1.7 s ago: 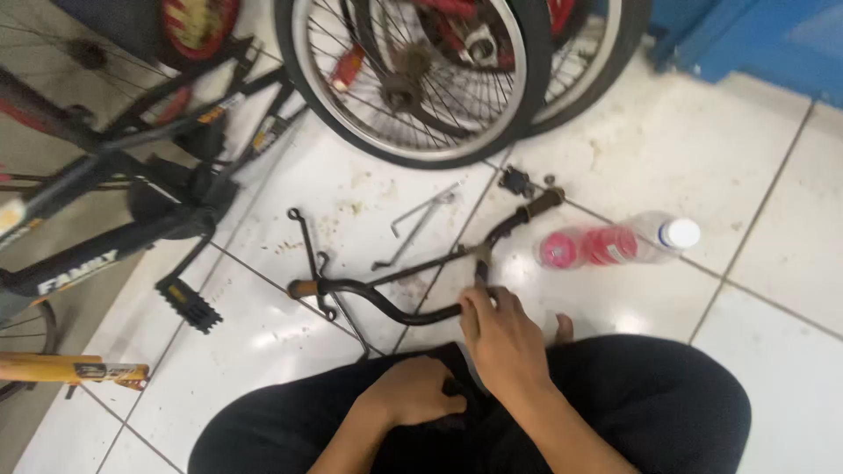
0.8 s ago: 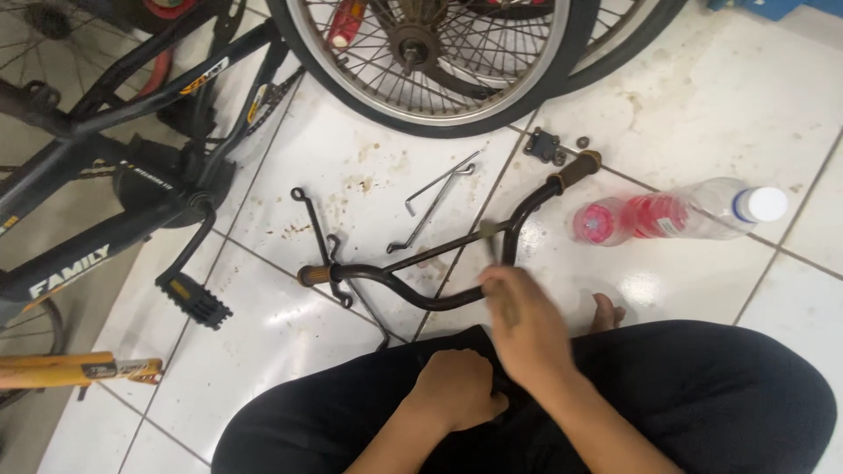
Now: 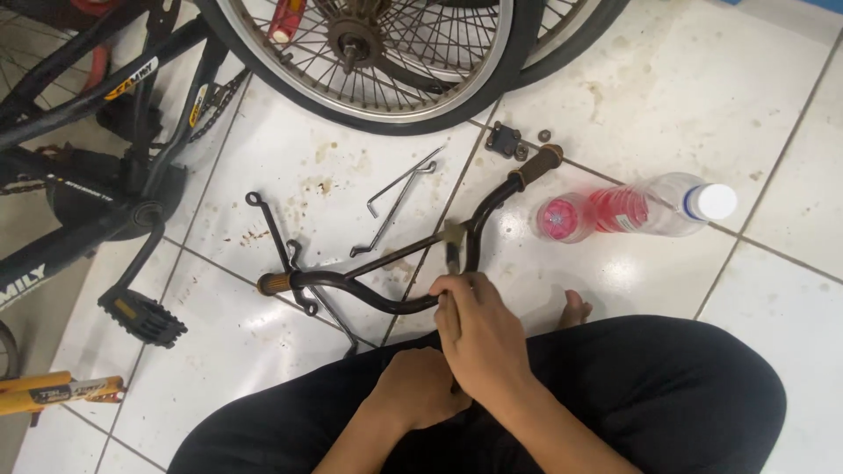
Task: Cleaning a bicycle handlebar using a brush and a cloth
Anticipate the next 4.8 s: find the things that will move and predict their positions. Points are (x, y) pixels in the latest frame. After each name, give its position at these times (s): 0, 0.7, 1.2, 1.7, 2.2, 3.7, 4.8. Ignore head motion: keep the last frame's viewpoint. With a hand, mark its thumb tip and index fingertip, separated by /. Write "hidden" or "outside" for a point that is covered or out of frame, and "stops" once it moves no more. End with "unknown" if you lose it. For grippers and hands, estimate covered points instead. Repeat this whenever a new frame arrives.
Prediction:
wooden-handled paintbrush: (453, 279) (483, 247) (493, 231) (522, 216) (484, 241) (467, 265) (471, 256)
left hand: (466, 391)/(439, 401) (464, 388)/(438, 388) (462, 387)/(435, 392) (465, 385)/(439, 382) (465, 381)/(435, 391) (469, 380)/(430, 390) (464, 381)/(433, 382)
right hand: (443, 304)/(436, 292) (460, 269)/(464, 265) (477, 247)/(475, 245) (502, 228)/(501, 229) (461, 263)/(458, 263) (439, 289)/(445, 283) (440, 287)/(445, 283)

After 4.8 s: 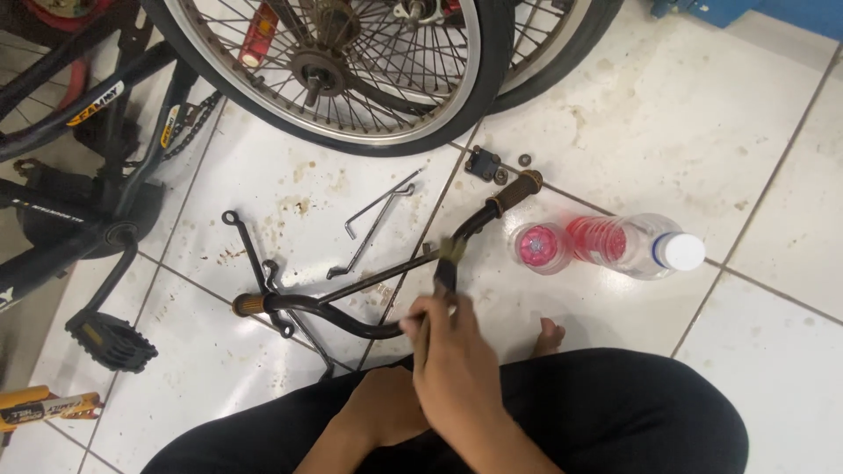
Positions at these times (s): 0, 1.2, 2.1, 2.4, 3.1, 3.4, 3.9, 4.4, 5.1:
wooden-handled paintbrush: (441, 290) (436, 316) (438, 350) (440, 325) (438, 327) (433, 336) (438, 320) (432, 331) (429, 343)
left hand: (439, 410)/(408, 409) (441, 416)/(408, 414) (433, 420)/(403, 431) (430, 427)/(400, 445) (431, 430)/(401, 446) (436, 435)/(406, 427) (436, 436)/(399, 443) (434, 432)/(406, 428) (438, 433)/(406, 431)
right hand: (408, 322)/(415, 316) (405, 346)/(419, 331) (427, 370)/(422, 354) (435, 365)/(427, 344) (426, 356)/(429, 329) (414, 367)/(421, 335) (417, 355)/(428, 323) (410, 354)/(420, 336) (407, 360)/(419, 341)

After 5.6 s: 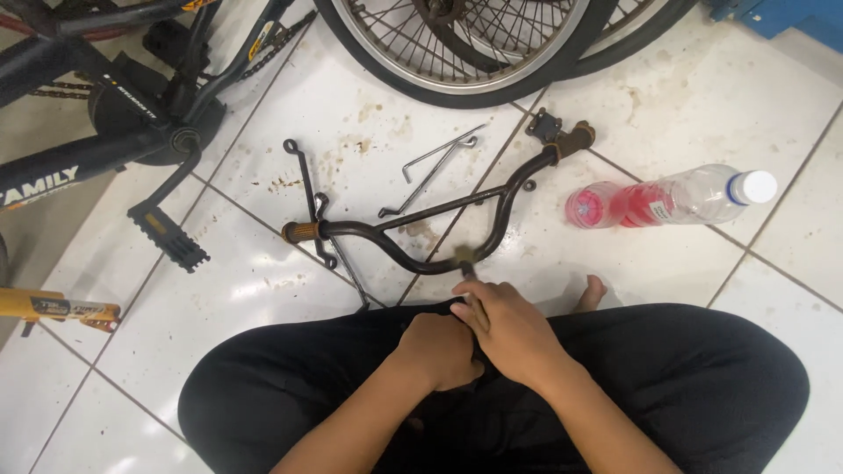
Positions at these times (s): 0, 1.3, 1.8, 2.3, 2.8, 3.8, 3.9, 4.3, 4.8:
wooden-handled paintbrush: (472, 286) (463, 296) (490, 281) (456, 297) (490, 285) (487, 293) (463, 304) (464, 304) (468, 295)
left hand: (480, 364)/(456, 361) (479, 368)/(448, 377) stops
right hand: (456, 306)/(455, 292) (459, 301)/(456, 279) (488, 287)/(490, 264) (453, 303)/(452, 282) (488, 294)/(491, 274) (481, 305)/(487, 279) (460, 311)/(458, 290) (460, 314)/(456, 291) (465, 296)/(460, 284)

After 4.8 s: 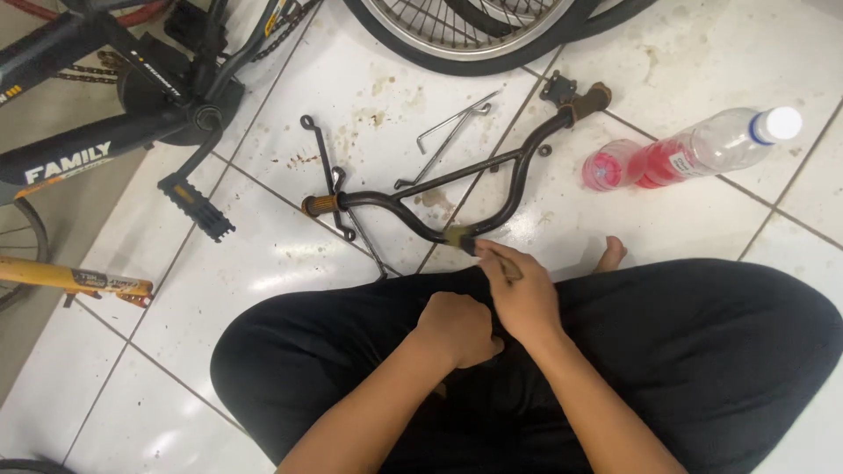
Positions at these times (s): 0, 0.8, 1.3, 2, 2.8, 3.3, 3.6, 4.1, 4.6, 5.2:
wooden-handled paintbrush: (485, 253) (486, 249) (513, 241) (490, 249) (400, 207) (394, 205) (357, 205) (369, 207) (402, 204) (473, 194)
left hand: (497, 335)/(469, 343) (497, 336)/(468, 343) (499, 334)/(472, 341) (461, 330)/(441, 323) (459, 324)/(440, 317) (467, 326)/(449, 323) (467, 321)/(443, 336) (462, 318)/(444, 329) (466, 325)/(449, 323) (457, 323)/(438, 317)
right hand: (482, 252)/(477, 244) (488, 251)/(481, 240) (516, 241)/(513, 233) (489, 259)/(481, 241) (403, 209)/(395, 200) (397, 207)/(389, 198) (357, 216)/(350, 201) (371, 218)/(364, 202) (403, 217)/(395, 201) (470, 205)/(467, 187)

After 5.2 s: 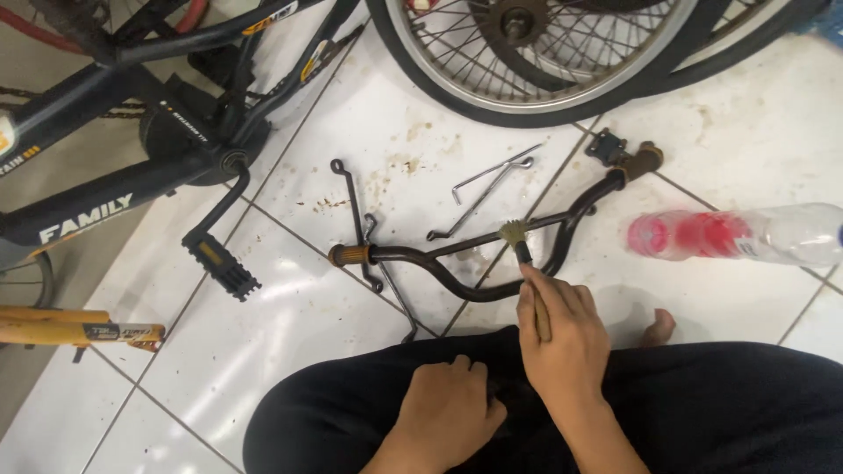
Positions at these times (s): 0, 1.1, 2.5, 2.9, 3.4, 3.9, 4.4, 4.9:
wooden-handled paintbrush: (529, 276) (485, 299) (554, 277) (533, 281) (522, 284) (500, 286) (493, 304) (596, 283)
left hand: (498, 400)/(475, 388) (502, 388)/(476, 391) (495, 388)/(467, 385) (496, 388)/(467, 383) (497, 392)/(470, 385) (498, 393)/(470, 387) (495, 387)/(471, 390) (493, 381)/(468, 379)
right hand: (526, 289)/(522, 267) (484, 323)/(482, 291) (551, 300)/(556, 273) (531, 305)/(534, 278) (521, 306)/(522, 280) (498, 312)/(497, 285) (496, 328)/(489, 302) (562, 306)/(578, 299)

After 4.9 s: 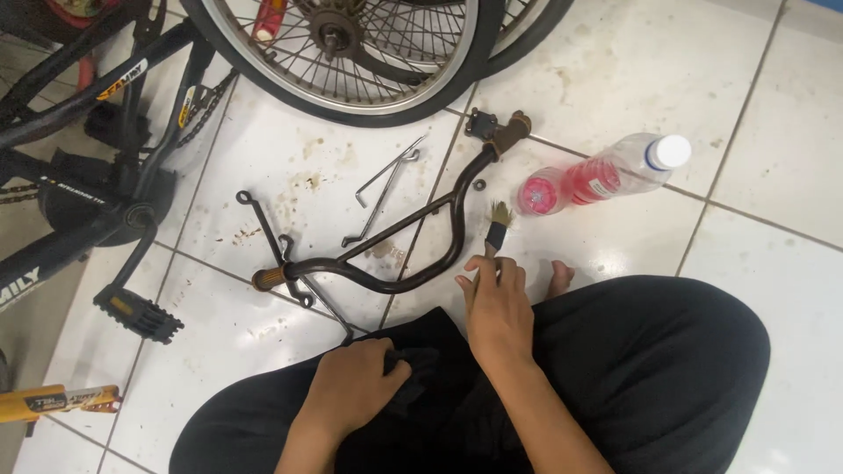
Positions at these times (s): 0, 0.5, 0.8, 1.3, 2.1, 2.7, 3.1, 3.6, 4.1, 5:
wooden-handled paintbrush: (491, 250) (489, 235) stops
black cloth: (410, 370) (409, 364) (412, 363) (410, 363) (351, 299) (312, 267) (295, 265) (309, 264) (307, 262) (301, 261)
black bicycle handlebar with brown grips: (398, 257) (398, 257) (398, 257) (398, 257) (398, 257) (398, 257) (402, 250) (416, 250) stops
left hand: (407, 362)/(390, 366) (408, 357)/(393, 357) (406, 357)/(392, 359) (406, 356)/(390, 348) (304, 304)/(347, 283) (260, 313)/(257, 288) (270, 283)/(263, 270) (279, 286)/(282, 272) stops
right hand: (459, 278)/(471, 268) (446, 276)/(473, 245) (451, 268)/(486, 242) (453, 276)/(479, 249) (352, 322)/(364, 271) (306, 295)/(312, 262) (302, 287)/(281, 272) (312, 288)/(293, 268) (325, 284)/(300, 266) (323, 287)/(292, 264)

